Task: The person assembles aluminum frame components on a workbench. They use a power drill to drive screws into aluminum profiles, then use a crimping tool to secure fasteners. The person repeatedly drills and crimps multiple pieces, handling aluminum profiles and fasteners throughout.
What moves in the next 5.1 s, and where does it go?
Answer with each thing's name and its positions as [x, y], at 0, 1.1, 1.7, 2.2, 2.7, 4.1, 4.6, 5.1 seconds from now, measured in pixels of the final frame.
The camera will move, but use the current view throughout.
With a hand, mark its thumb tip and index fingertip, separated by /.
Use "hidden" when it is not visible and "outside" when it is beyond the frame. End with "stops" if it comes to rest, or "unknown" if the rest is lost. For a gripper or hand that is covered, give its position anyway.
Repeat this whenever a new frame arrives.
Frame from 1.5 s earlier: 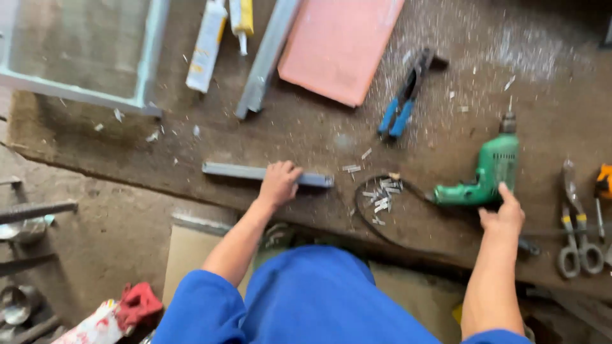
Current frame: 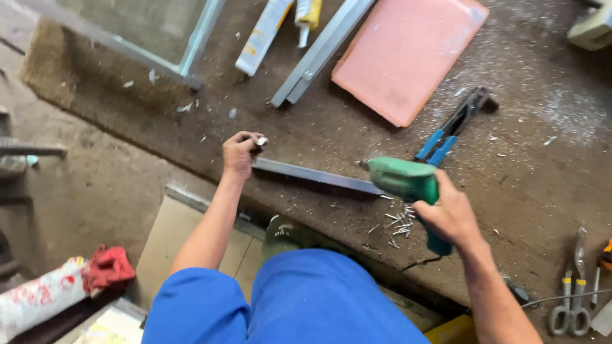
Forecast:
green power drill: [406, 183] [349, 174] [292, 197] [252, 199] [248, 193] [249, 191] [249, 190] [241, 187]
short aluminum square tube: [318, 177] [301, 175] [293, 175] [293, 174] [285, 173] [266, 165] [260, 162] [253, 159]
small aluminum bracket: [261, 141] [249, 165] stops
left hand: [258, 146]/[259, 141] [243, 163]/[251, 153] [249, 173]/[246, 157] [252, 178]/[247, 157] [249, 174]/[245, 165] [247, 172]/[243, 163] [248, 172]/[244, 163] [250, 175]/[236, 138]
right hand: [416, 203]/[424, 173] [347, 193]/[372, 173] [284, 231]/[318, 193] [260, 234]/[269, 188] [257, 228]/[263, 182] [259, 225]/[265, 182] [261, 225]/[263, 182] [251, 223]/[256, 176]

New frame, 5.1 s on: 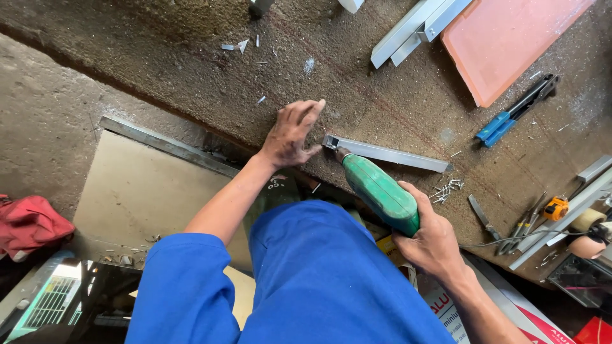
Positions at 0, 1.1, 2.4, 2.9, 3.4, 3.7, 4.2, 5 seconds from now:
green power drill: [381, 193] [384, 195] [374, 188] [375, 191] [384, 181] [386, 194] [543, 197] [533, 197]
blue-handled rivet gun: [516, 111] [516, 111] [516, 111] [516, 111] [516, 111] [516, 111] [516, 111] [505, 87]
left hand: [321, 146]/[323, 103] [325, 145]/[328, 136] [327, 144]/[323, 140] [326, 144]/[323, 140] [328, 144]/[324, 138] [327, 143]/[327, 137] [327, 156]/[341, 122] [492, 109]/[496, 77]
right hand: [396, 235]/[400, 180] [400, 236]/[403, 183] [395, 230]/[388, 175] [395, 230]/[387, 176] [399, 218]/[394, 163] [418, 239]/[398, 182] [541, 212]/[540, 205] [461, 180]/[464, 177]

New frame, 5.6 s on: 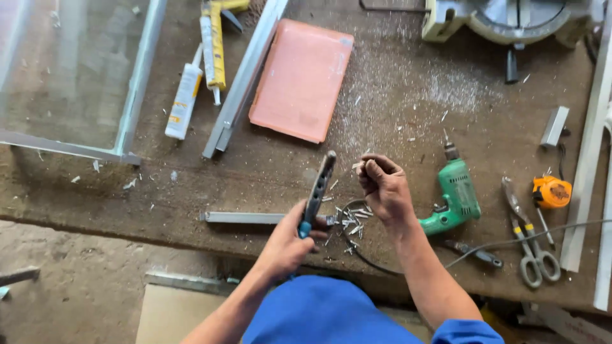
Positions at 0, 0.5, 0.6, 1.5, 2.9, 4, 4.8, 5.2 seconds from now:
short aluminum square tube: [266, 219] [266, 219] [266, 219] [275, 215] [185, 200] [159, 239] [166, 237] [177, 228]
blue-handled rivet gun: [317, 194] [315, 212] [316, 211] [347, 212] [290, 185] [206, 213] [197, 198] [253, 197]
small metal rivet: [358, 167] [337, 161] [334, 161] [316, 160] [210, 117] [64, 140] [75, 158] [157, 147]
left hand: [309, 245]/[315, 198] [305, 259]/[325, 222] [307, 261]/[325, 221] [238, 207]/[209, 220] [95, 158]/[88, 124] [75, 220]/[65, 183] [92, 209]/[97, 176] [110, 192]/[106, 159]
right hand: [368, 163]/[365, 158] [343, 160]/[339, 156] [337, 168]/[330, 156] [354, 217]/[335, 196] [300, 230]/[279, 164] [246, 250]/[188, 203] [234, 219]/[189, 195] [285, 239]/[242, 188]

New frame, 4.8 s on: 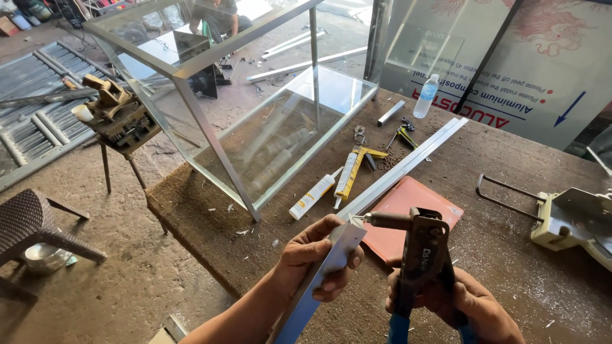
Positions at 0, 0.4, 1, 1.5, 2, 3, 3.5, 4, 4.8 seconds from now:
short aluminum square tube: [314, 287] [325, 285] [330, 284] [322, 287] [289, 285] [246, 259] [233, 267] [248, 266] [257, 292]
blue-handled rivet gun: [423, 269] [431, 289] [406, 290] [387, 290] [350, 268] [311, 248] [306, 255] [310, 254] [330, 271]
small metal rivet: [359, 217] [376, 229] [371, 224] hidden hidden hidden hidden hidden hidden
left hand: [327, 244]/[340, 228] [336, 240]/[348, 221] [346, 235]/[356, 222] [349, 240]/[354, 230] [326, 221]/[319, 215] [267, 211]/[265, 209] [258, 208]/[256, 205] [275, 206]/[276, 203] [302, 218]/[304, 211]
right hand: [458, 292]/[395, 266] [459, 329]/[407, 281] [398, 327]/[395, 276] [419, 302]/[363, 276] [335, 273]/[344, 266] [293, 281]/[289, 251] [298, 286]/[302, 233] [284, 266]/[292, 247] [300, 274]/[308, 254]

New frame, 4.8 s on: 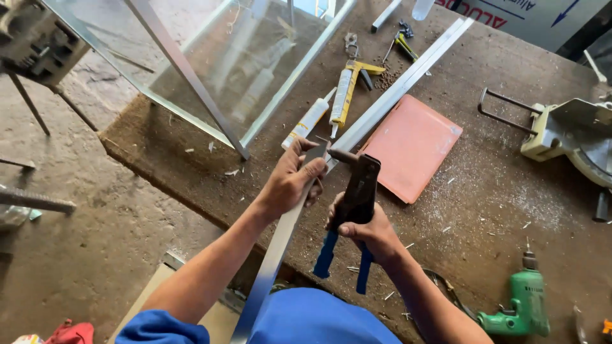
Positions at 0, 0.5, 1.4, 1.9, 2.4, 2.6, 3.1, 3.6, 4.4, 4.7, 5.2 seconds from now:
green power drill: [526, 303] [526, 303] [526, 303] [526, 303] [532, 295] [534, 293] [368, 216] [375, 215] stops
short aluminum square tube: [278, 244] [267, 216] [298, 215] [315, 223] [326, 246] stops
blue-handled rivet gun: [354, 212] [329, 200] [363, 206] [452, 219] stops
left hand: [322, 159]/[321, 150] [303, 145]/[298, 140] [351, 154]/[348, 145] [269, 197]/[256, 202] [289, 225]/[258, 241] [268, 244]/[254, 228] [277, 239]/[275, 228] [277, 233]/[270, 227] [272, 226]/[272, 222] stops
right hand: [326, 222]/[329, 198] [351, 242]/[334, 191] [343, 193]/[349, 206] [469, 248]/[495, 246] [529, 308]/[526, 311] [535, 309]/[520, 293] [368, 226]/[373, 219] [307, 249]/[300, 225] stops

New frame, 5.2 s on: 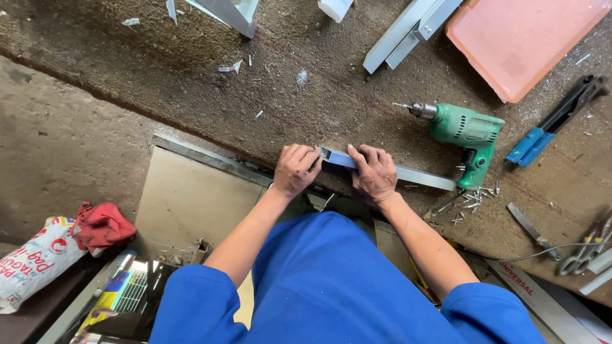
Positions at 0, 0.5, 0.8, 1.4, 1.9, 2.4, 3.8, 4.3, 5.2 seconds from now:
green power drill: [466, 132] [466, 132] [467, 129] [443, 193] [376, 206] [350, 209] [363, 194] [490, 187] [587, 226]
short aluminum square tube: [389, 170] [386, 169] [385, 174] [371, 172] [386, 177] [388, 176] [356, 170] [372, 160] [404, 162]
left hand: [321, 156]/[319, 152] [316, 164]/[317, 147] [320, 164]/[318, 152] [336, 170]/[322, 148] [333, 161]/[323, 149] [322, 158]/[325, 148] [322, 152]/[326, 147] [292, 131]/[299, 126] [548, 164]/[560, 129]
right hand: [356, 170]/[350, 147] [357, 168]/[352, 145] [465, 138]/[500, 142] [441, 237]/[450, 191] [402, 252]/[395, 199] [388, 257]/[363, 194] [372, 215]/[372, 179] [500, 235]/[520, 196] [503, 193]/[513, 186]

